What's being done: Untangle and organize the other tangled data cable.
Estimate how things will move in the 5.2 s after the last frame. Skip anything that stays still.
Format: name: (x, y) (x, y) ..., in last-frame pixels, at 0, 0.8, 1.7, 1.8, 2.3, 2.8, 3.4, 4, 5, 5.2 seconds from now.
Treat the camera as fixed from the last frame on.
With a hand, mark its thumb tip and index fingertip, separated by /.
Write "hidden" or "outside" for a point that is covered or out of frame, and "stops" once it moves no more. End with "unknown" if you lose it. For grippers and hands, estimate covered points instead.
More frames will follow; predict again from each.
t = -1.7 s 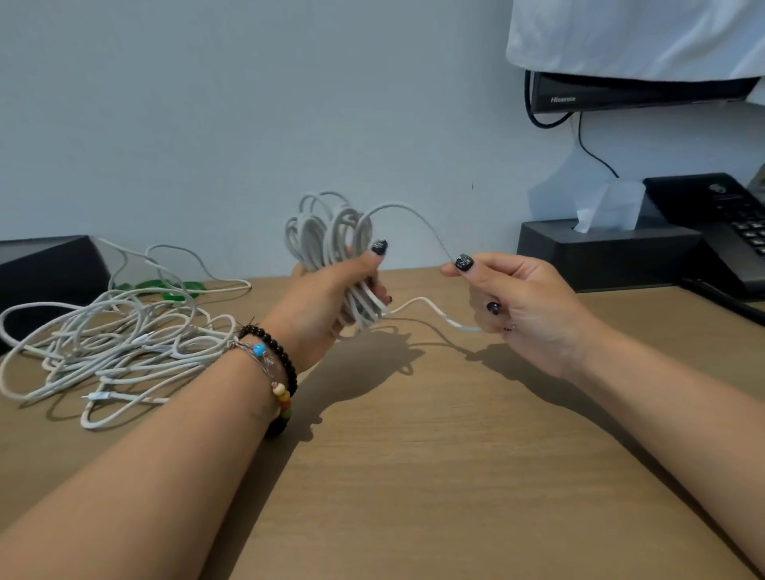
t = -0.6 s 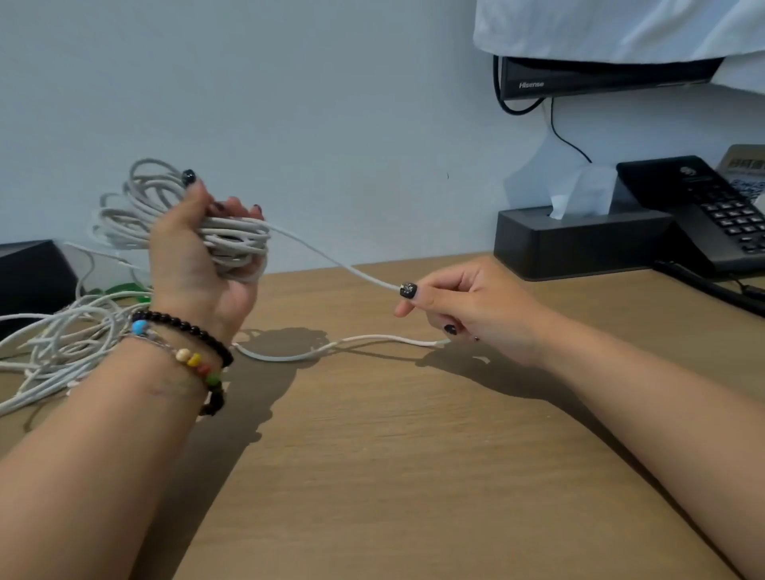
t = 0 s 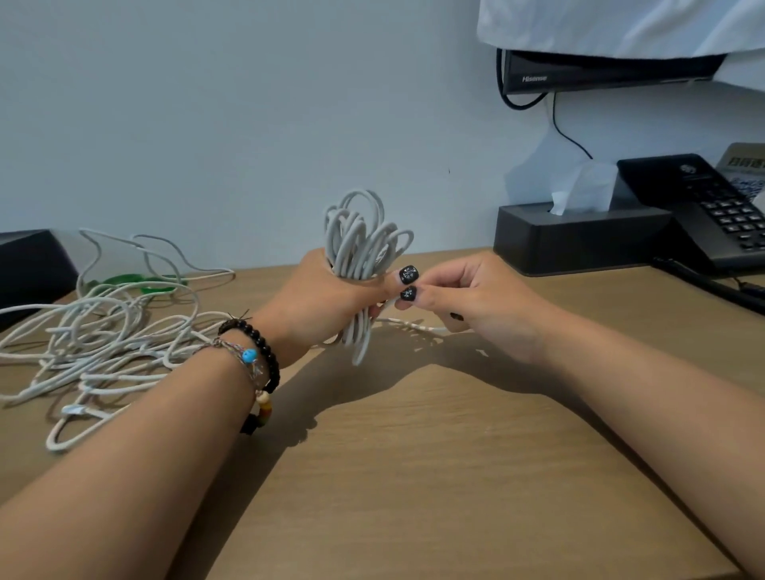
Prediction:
white data cable: (362, 265) (287, 230) (344, 251) (320, 237) (236, 210) (350, 258) (264, 220) (366, 260) (281, 219) (252, 216)
white data cable: (108, 353) (108, 353) (124, 338) (116, 333) (293, 383) (286, 404) (293, 396) (320, 404) stops
left hand: (414, 279)/(388, 294) (330, 230)/(323, 240) (384, 244)/(398, 259) (354, 222)/(380, 243) (259, 170)/(262, 198) (391, 276)/(397, 286) (306, 215)/(296, 222) (404, 280)/(426, 257) (325, 197)/(342, 207) (294, 197)/(300, 201)
right hand: (412, 293)/(399, 305) (446, 233)/(436, 249) (401, 278)/(400, 300) (397, 274)/(393, 297) (426, 254)/(415, 260) (404, 264)/(404, 267) (426, 246)/(410, 277) (408, 282)/(403, 306) (398, 285)/(383, 315) (412, 270)/(401, 293)

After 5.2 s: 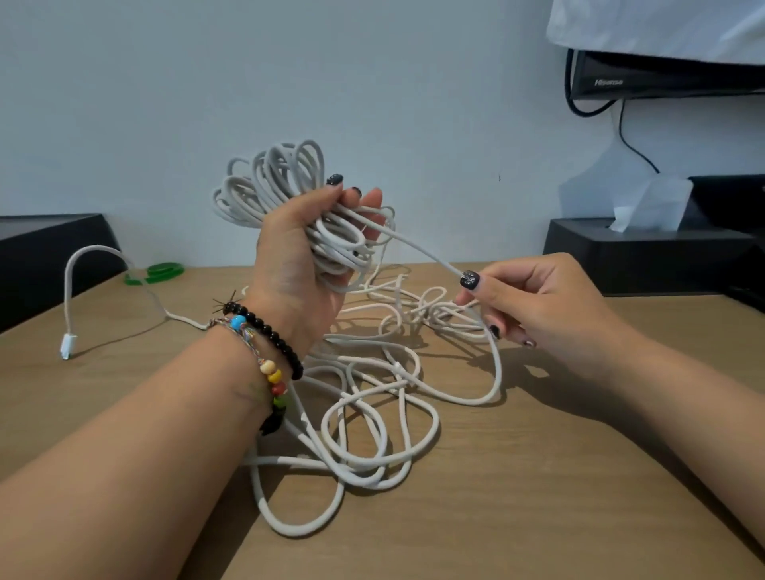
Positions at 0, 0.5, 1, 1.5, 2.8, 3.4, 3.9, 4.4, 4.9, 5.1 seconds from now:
white data cable: (305, 209) (425, 267) (455, 275) (343, 202) (393, 235) (293, 207) (265, 230) (248, 235) (233, 243) (234, 244)
white data cable: (365, 413) (365, 413) (365, 413) (385, 395) (406, 405) (362, 385) (358, 371) (368, 358) (383, 356) (395, 350)
left hand: (347, 193)/(357, 196) (456, 323)/(457, 321) (461, 324)/(481, 304) (402, 219)/(389, 215) (446, 252)/(452, 236) (334, 196)/(331, 201) (301, 212)/(291, 226) (288, 230)/(267, 240) (275, 241)/(243, 256) (274, 244)/(236, 259)
right hand: (468, 279)/(453, 302) (447, 324)/(444, 326) (476, 287)/(454, 300) (487, 250)/(478, 269) (471, 257)/(452, 260) (448, 276)/(442, 277) (472, 290)/(482, 303) (496, 283)/(496, 289) (566, 209)/(532, 214) (578, 210)/(566, 183)

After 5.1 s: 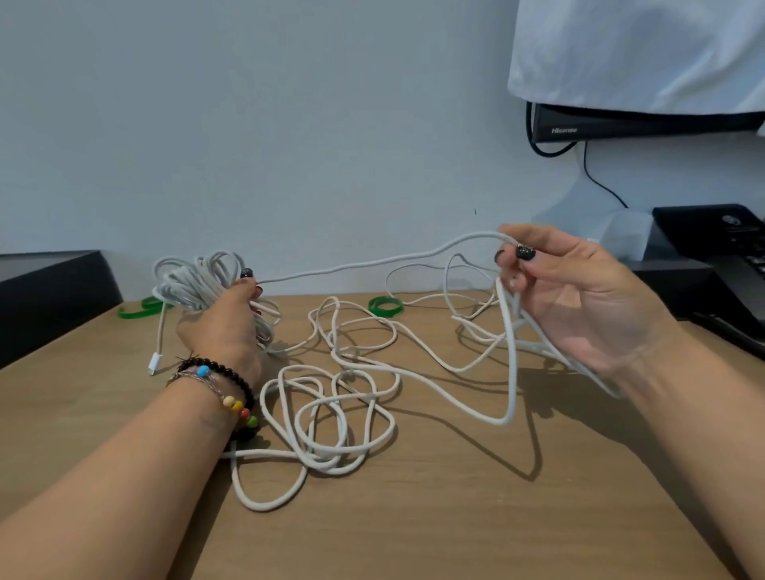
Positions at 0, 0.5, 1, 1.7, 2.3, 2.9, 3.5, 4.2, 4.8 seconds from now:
white data cable: (215, 289) (246, 278) (255, 269) (295, 281) (351, 294) (319, 275) (345, 293) (345, 296) (274, 266)
white data cable: (341, 401) (336, 397) (314, 392) (332, 401) (365, 410) (349, 428) stops
left hand: (258, 282)/(223, 296) (292, 272)/(294, 276) (292, 254)/(295, 276) (341, 287)/(327, 278) (389, 309)/(377, 292) (357, 284)/(368, 285) (384, 302)/(396, 316) (390, 298)/(409, 304) (313, 256)/(308, 269)
right hand: (523, 259)/(508, 238) (384, 244)/(371, 250) (316, 197)/(320, 207) (422, 203)/(436, 209) (564, 257)/(558, 263) (411, 293)/(414, 270) (388, 323)/(383, 346) (371, 301)/(391, 338) (364, 366)/(330, 364)

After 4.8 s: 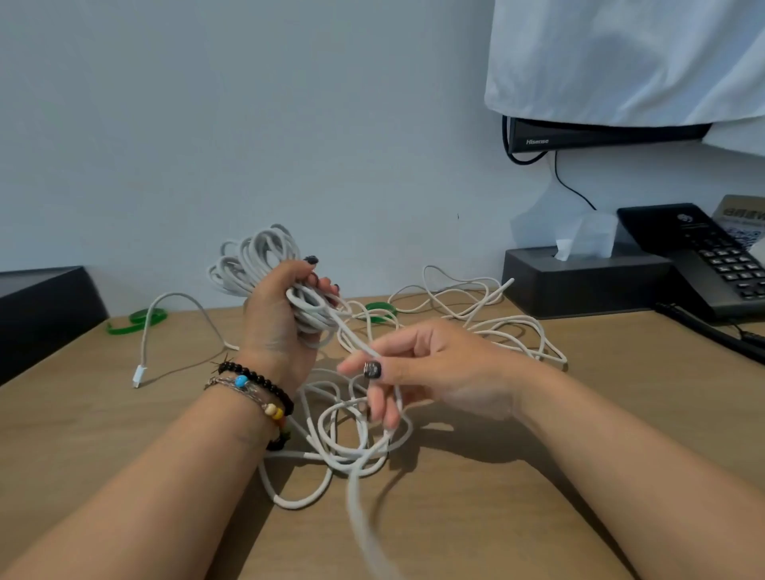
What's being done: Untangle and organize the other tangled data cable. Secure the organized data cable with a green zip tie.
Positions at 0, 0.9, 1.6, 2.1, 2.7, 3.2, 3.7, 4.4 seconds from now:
white data cable: (281, 277) (362, 314) (349, 306) (368, 314) (299, 287) (316, 292) (334, 290) (349, 302)
green cable tie: (380, 313) (380, 313) (380, 313) (380, 313) (380, 313) (382, 312) (414, 279) (445, 273)
left hand: (314, 266)/(312, 279) (397, 350)/(408, 325) (390, 324)/(394, 327) (412, 332)/(408, 314) (337, 286)/(345, 295) (357, 294)/(355, 301) (378, 291)/(375, 294) (393, 314)/(388, 314)
right hand: (371, 368)/(339, 368) (403, 325)/(398, 320) (423, 287)/(411, 279) (416, 289)/(407, 281) (392, 268)/(372, 272) (405, 312)/(389, 311) (420, 304)/(407, 285) (492, 289)/(457, 292)

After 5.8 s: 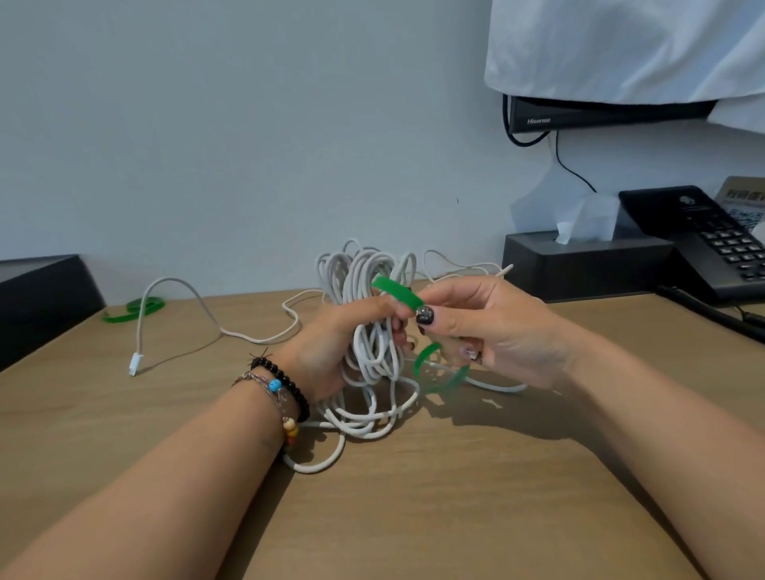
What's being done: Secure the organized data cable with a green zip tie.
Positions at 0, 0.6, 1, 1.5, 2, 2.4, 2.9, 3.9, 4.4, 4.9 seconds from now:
white data cable: (368, 305) (399, 315) (410, 296) (389, 276) (398, 279) (377, 273) (401, 277) (456, 255) (439, 259) (434, 260)
green cable tie: (421, 323) (423, 326) (469, 345) (425, 262) (422, 270) (416, 279) (445, 281) (484, 264) (470, 269) (466, 271)
left hand: (410, 308)/(416, 324) (419, 259)/(440, 328) (440, 272)/(466, 311) (396, 239)/(476, 267) (415, 259)/(444, 293) (405, 271)/(415, 273) (436, 274)/(443, 267) (399, 306)/(409, 303) (386, 285)/(380, 257) (412, 297)/(435, 296)
right hand: (422, 321)/(397, 317) (412, 326)/(420, 333) (431, 302)/(456, 321) (433, 288)/(416, 305) (426, 298)/(420, 282) (388, 345)/(371, 290) (381, 342)/(407, 273) (433, 291)/(449, 267) (419, 303)/(434, 267) (415, 306)/(432, 267)

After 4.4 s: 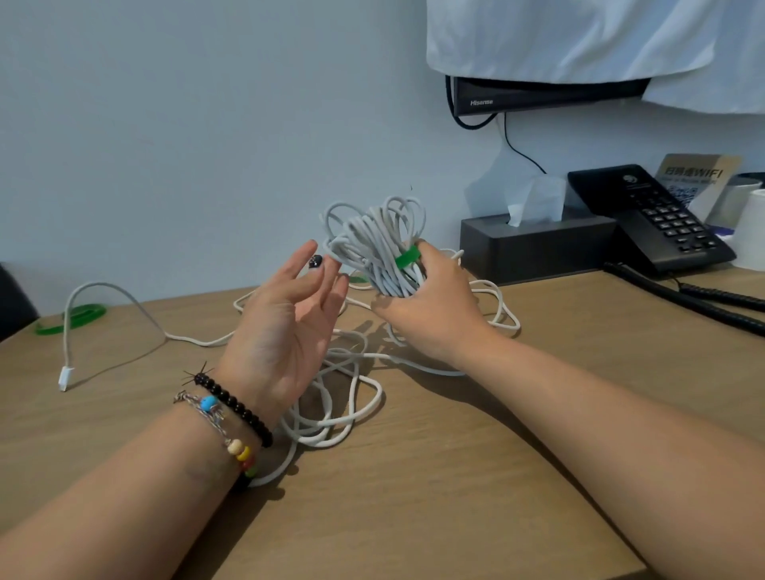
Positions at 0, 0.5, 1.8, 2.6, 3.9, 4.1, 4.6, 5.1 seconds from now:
white data cable: (382, 248) (377, 248) (380, 253) (362, 268) (376, 262) (372, 265) (362, 277) (346, 290)
green cable tie: (408, 256) (406, 257) (400, 264) (363, 265) (376, 266) (373, 268) (363, 282) (346, 297)
left hand: (328, 277)/(323, 249) (357, 288)/(381, 285) (376, 293)/(391, 309) (344, 273)/(351, 289) (354, 306)/(377, 313) (358, 302)/(375, 317) (358, 310)/(382, 325) (338, 303)/(368, 324)
right hand: (365, 293)/(379, 256) (361, 297)/(377, 256) (378, 299)/(403, 253) (382, 263)/(368, 242) (375, 270)/(381, 231) (375, 272)/(378, 234) (370, 291)/(359, 248) (373, 321)/(339, 272)

